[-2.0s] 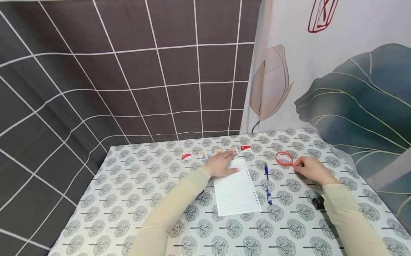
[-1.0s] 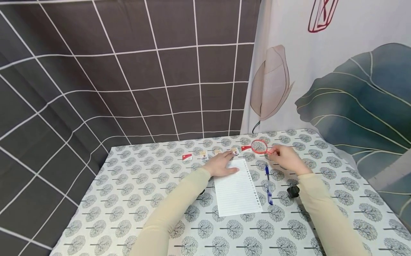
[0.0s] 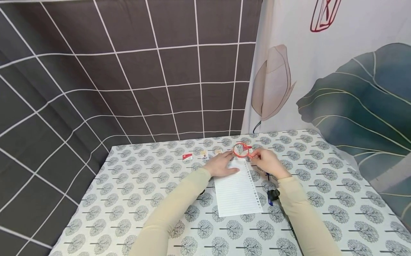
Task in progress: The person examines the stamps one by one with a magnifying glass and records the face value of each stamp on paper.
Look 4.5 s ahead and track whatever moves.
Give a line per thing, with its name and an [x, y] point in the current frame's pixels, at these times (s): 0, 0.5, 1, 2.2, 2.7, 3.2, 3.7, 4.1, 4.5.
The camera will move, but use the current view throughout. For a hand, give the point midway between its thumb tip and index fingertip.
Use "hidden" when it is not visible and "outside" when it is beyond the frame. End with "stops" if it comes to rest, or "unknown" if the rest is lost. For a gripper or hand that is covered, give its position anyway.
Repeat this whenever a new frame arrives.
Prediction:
red magnifying glass: [248, 154] [247, 157] [247, 159] [248, 162] [248, 162] [251, 157] [264, 150] [284, 154] [295, 159]
right hand: [255, 159] [253, 161] [253, 164] [253, 167] [254, 167] [256, 161] [269, 155] [289, 159] [300, 166]

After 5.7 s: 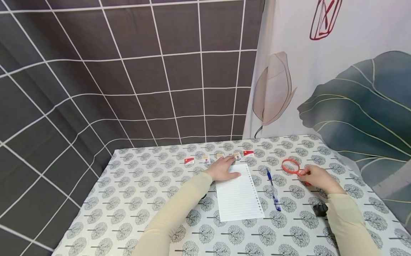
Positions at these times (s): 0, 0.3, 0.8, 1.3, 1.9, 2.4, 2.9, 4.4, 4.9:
blue ballpoint pen: [274, 190] [274, 190] [274, 190] [274, 190] [274, 190] [268, 190] [266, 187] [273, 150] [259, 153]
right hand: [304, 177] [307, 171] [302, 165] [282, 175] [274, 178] [273, 179] [273, 179] [266, 159] [252, 162]

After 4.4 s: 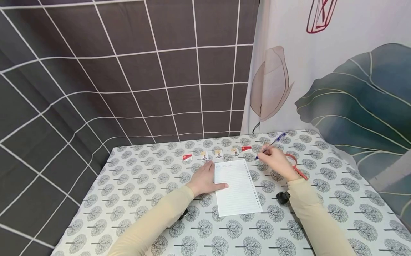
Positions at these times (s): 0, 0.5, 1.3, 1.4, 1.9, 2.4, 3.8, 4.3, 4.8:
blue ballpoint pen: [270, 146] [257, 149] [248, 152] [248, 151] [247, 152] [248, 151] [249, 151] stops
right hand: [263, 155] [250, 158] [243, 159] [242, 159] [242, 159] [242, 158] stops

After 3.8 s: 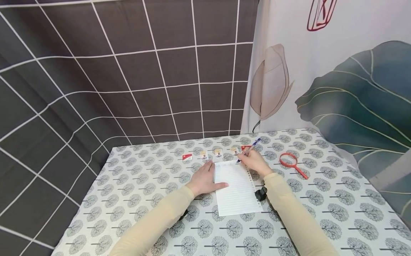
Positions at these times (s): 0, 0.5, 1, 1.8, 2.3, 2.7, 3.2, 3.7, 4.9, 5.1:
blue ballpoint pen: [249, 150] [250, 150] [251, 149] [251, 149] [251, 149] [251, 149] [251, 148] [255, 147] [277, 144] [277, 147]
right hand: [243, 157] [244, 157] [244, 156] [245, 156] [244, 156] [245, 156] [245, 156] [247, 154] [267, 145] [268, 147]

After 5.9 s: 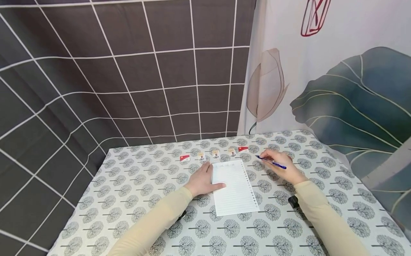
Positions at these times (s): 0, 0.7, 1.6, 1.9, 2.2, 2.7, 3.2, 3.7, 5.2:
blue ballpoint pen: [272, 162] [265, 173] [258, 184] [261, 182] stops
right hand: [264, 161] [263, 165] [258, 174] [259, 174] [258, 173] [260, 169] [275, 159] [292, 163] [297, 173]

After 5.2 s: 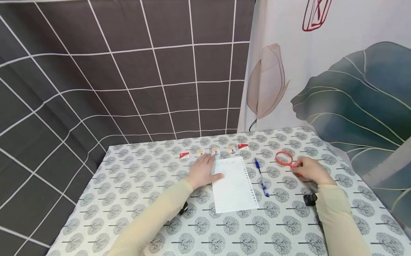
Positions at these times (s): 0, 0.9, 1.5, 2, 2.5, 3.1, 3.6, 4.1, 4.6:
red magnifying glass: [290, 164] [291, 161] [290, 157] [278, 150] [258, 146] [249, 149] [249, 152] stops
left hand: [222, 165] [243, 152] stops
right hand: [297, 171] [296, 168] [295, 164] [284, 156] [265, 151] [257, 154] [256, 157] stops

